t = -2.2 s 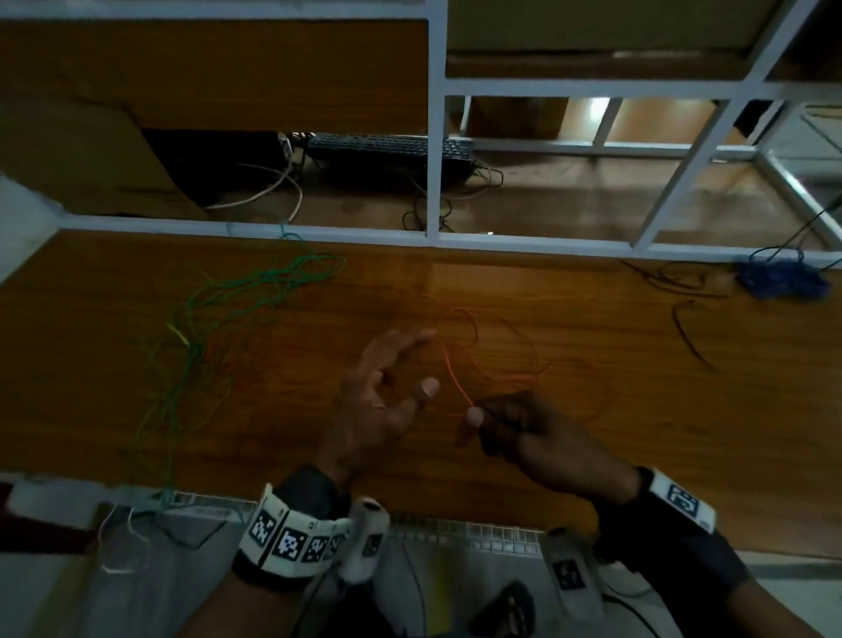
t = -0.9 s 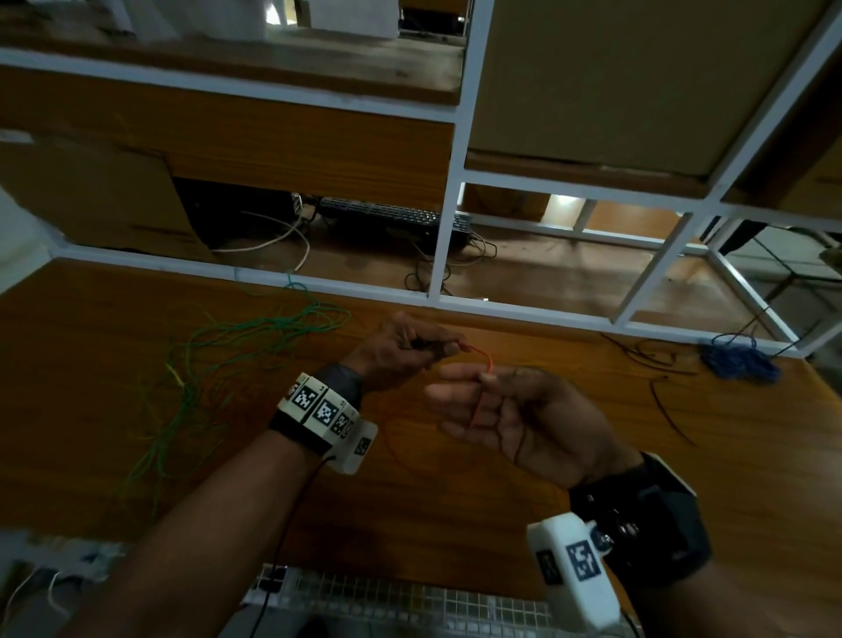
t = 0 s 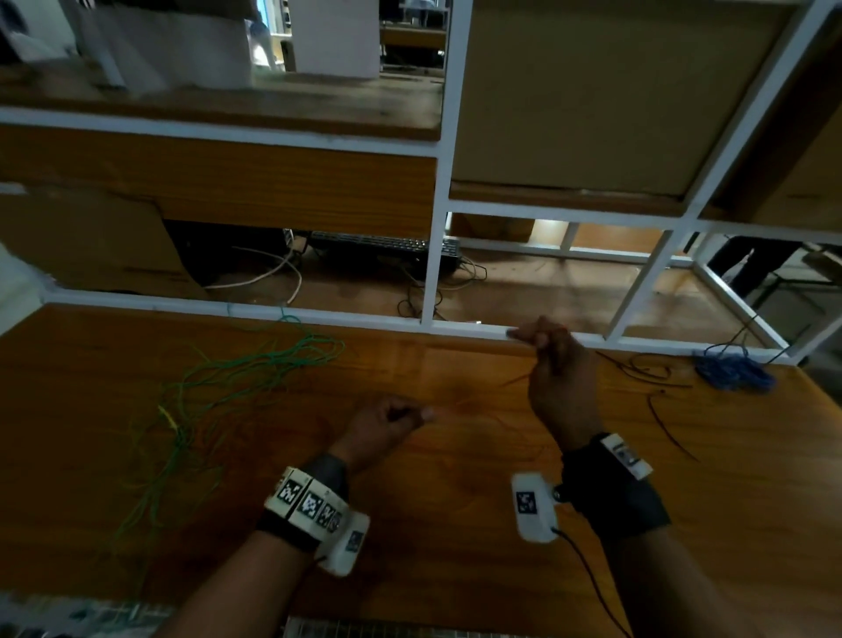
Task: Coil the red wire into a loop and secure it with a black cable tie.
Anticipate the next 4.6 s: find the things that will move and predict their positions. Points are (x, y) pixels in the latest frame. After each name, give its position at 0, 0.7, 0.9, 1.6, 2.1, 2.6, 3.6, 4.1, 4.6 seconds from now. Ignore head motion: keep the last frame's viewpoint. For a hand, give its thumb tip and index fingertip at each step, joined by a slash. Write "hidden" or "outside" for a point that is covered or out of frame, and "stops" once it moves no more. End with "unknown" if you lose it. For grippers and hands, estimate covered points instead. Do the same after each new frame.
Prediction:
red wire: (507, 384) (461, 417) (504, 377) (459, 415) (544, 325) (463, 402) (543, 347) (473, 422) (506, 302)
left hand: (433, 411)/(438, 415) (475, 355)/(474, 360) (497, 388)/(495, 399) (441, 361)/(441, 358) (446, 405)/(447, 400) (430, 362)/(427, 351) (431, 374)/(437, 384) (444, 322)/(446, 325) (469, 343)/(481, 344)
right hand: (540, 340)/(519, 332) (442, 450)/(427, 467) (516, 349)/(500, 341) (462, 427)/(440, 459) (571, 305)/(555, 286) (464, 402)/(464, 428) (524, 375)/(515, 361) (477, 443)/(458, 446) (514, 289)/(500, 259)

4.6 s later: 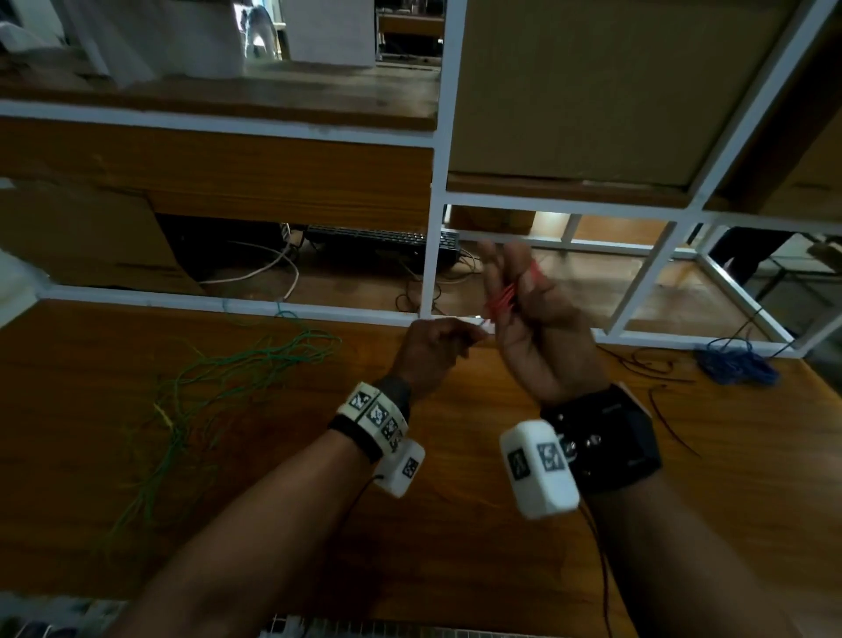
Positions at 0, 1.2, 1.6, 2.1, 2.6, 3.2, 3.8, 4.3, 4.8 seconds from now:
red wire: (504, 297) (476, 388) (550, 298) (460, 427) (559, 274) (461, 423) (524, 313) (460, 423) (473, 332)
left hand: (467, 339)/(478, 340) (440, 309)/(444, 310) (439, 389)/(437, 397) (426, 343)/(427, 343) (455, 409)/(454, 411) (402, 313)/(405, 328) (433, 413)/(436, 417) (408, 360)/(413, 371) (467, 412)/(463, 406)
right hand: (511, 285)/(496, 253) (472, 399)/(449, 398) (530, 308)/(518, 302) (450, 418)/(441, 445) (542, 267)/(517, 279) (458, 438)/(455, 458) (508, 325)/(502, 329) (456, 427)/(454, 450) (492, 302)/(472, 295)

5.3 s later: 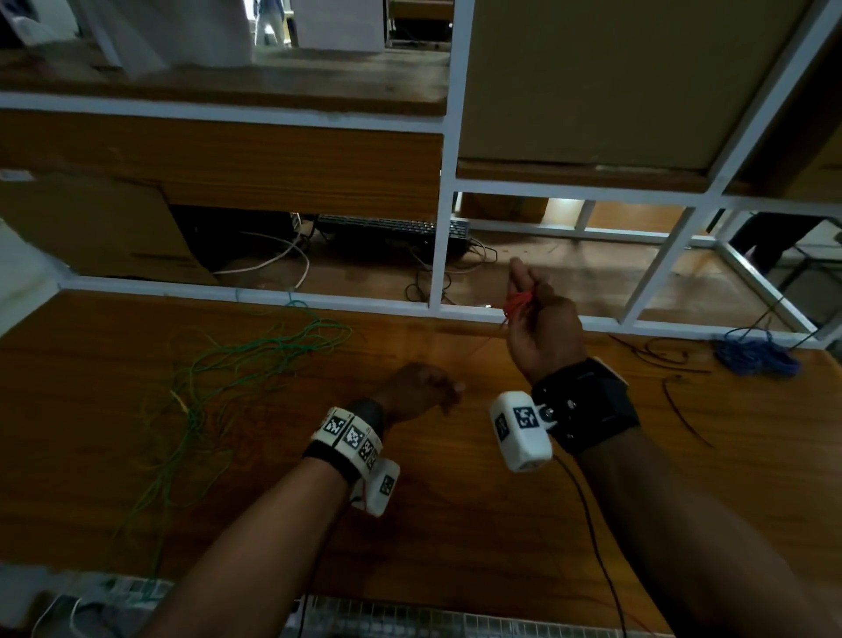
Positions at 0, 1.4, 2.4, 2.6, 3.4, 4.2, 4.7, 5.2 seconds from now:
red wire: (518, 305) (532, 306) (483, 356) (515, 300) (459, 410) (474, 416) (503, 304) (463, 418)
left hand: (461, 387)/(460, 400) (474, 370)/(479, 379) (445, 339)/(455, 338) (467, 366)/(475, 373) (437, 349)/(446, 354) (429, 360)/(428, 366) (459, 381)/(472, 378) (430, 375)/(433, 372)
right hand: (541, 284)/(523, 268) (550, 285)/(538, 267) (488, 335)/(461, 341) (538, 283)/(514, 269) (452, 412)/(437, 425) (469, 433)/(472, 446) (514, 282)/(489, 279) (447, 434)/(452, 459)

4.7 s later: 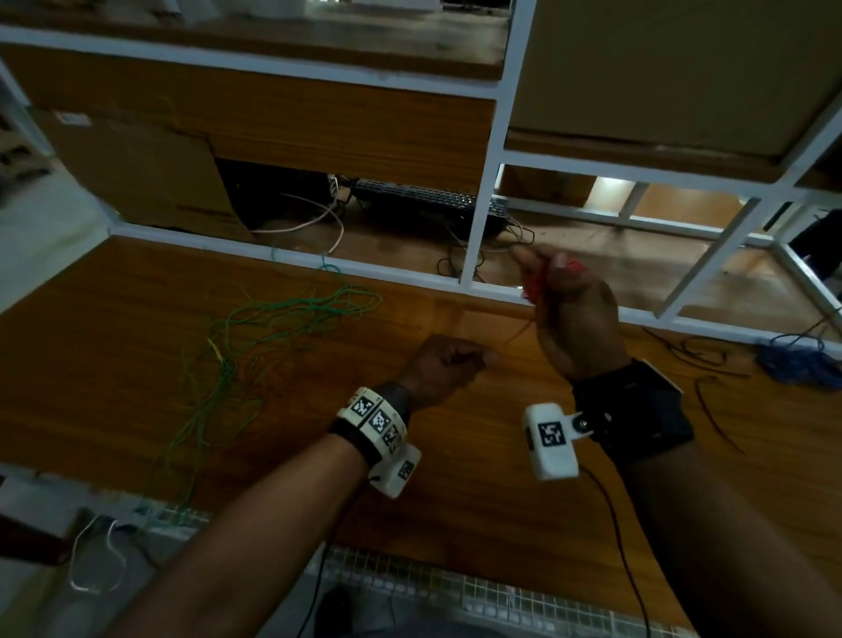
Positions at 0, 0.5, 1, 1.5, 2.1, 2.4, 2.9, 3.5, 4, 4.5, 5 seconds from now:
red wire: (543, 280) (489, 391) (529, 310) (500, 395) (596, 291) (525, 361) (525, 314) (495, 375) (547, 326) (507, 395) (531, 385)
left hand: (489, 355)/(502, 353) (461, 346)/(464, 343) (501, 372)/(503, 384) (459, 318)/(462, 317) (488, 371)/(489, 380) (456, 331)/(459, 333) (501, 352)/(509, 361) (473, 337)/(478, 337) (493, 375)/(496, 382) (495, 382)/(510, 368) (510, 367)/(522, 360)
right hand: (557, 259)/(531, 254) (473, 405)/(475, 430) (531, 296)/(509, 301) (490, 385)/(496, 426) (569, 287)/(554, 298) (500, 369)/(504, 395) (550, 286)/(520, 285) (488, 386)/(477, 404) (522, 320)/(514, 344) (498, 416)/(491, 414) (521, 370)/(520, 398)

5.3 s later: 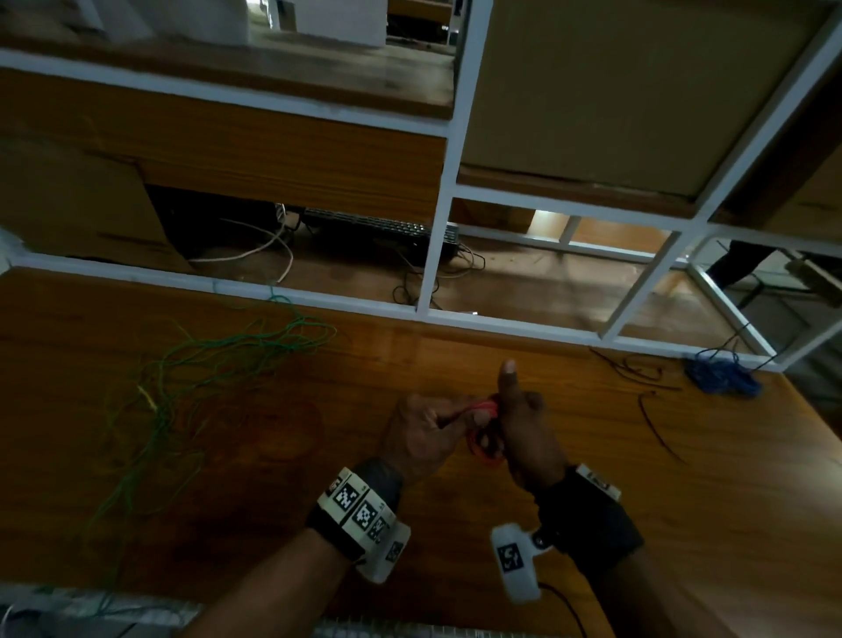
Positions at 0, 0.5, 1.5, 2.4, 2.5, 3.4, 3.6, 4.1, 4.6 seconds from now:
red wire: (484, 431) (427, 415) (628, 434) (606, 392) (606, 394) (562, 382) (582, 394) (595, 410) (589, 399)
black cable tie: (653, 426) (653, 426) (653, 426) (654, 423) (651, 420) (602, 418) (602, 423) (609, 434) (607, 415)
left hand: (483, 408)/(487, 399) (421, 392)/(425, 379) (626, 417)/(621, 418) (599, 380)/(594, 375) (598, 385)/(598, 379) (561, 378)/(547, 366) (579, 392)/(565, 379) (595, 409)/(581, 392) (584, 394)/(578, 384)
right hand: (508, 365)/(483, 436) (443, 409)/(439, 395) (637, 423)/(631, 416) (658, 404)/(633, 402) (655, 409)/(638, 405) (624, 435)/(623, 444) (618, 435)/(615, 442) (612, 435)/(606, 434) (627, 439)/(618, 426)

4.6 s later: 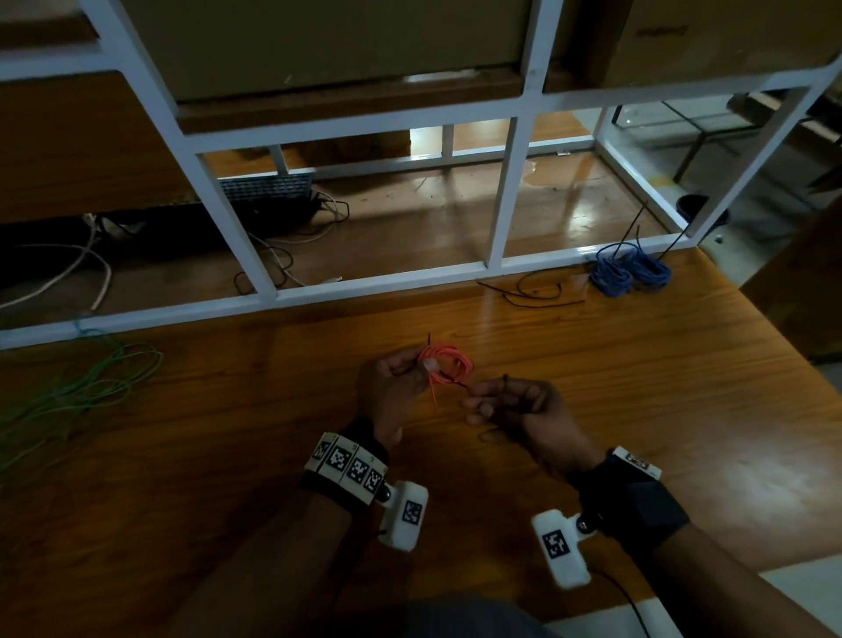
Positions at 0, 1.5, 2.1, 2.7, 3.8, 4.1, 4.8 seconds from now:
red wire: (445, 364) (451, 374) (453, 378) stops
black cable tie: (459, 383) (452, 346) (455, 348) stops
right hand: (482, 407)/(473, 393) (465, 364)/(460, 344) (470, 364)/(464, 343) (472, 369)/(463, 349) stops

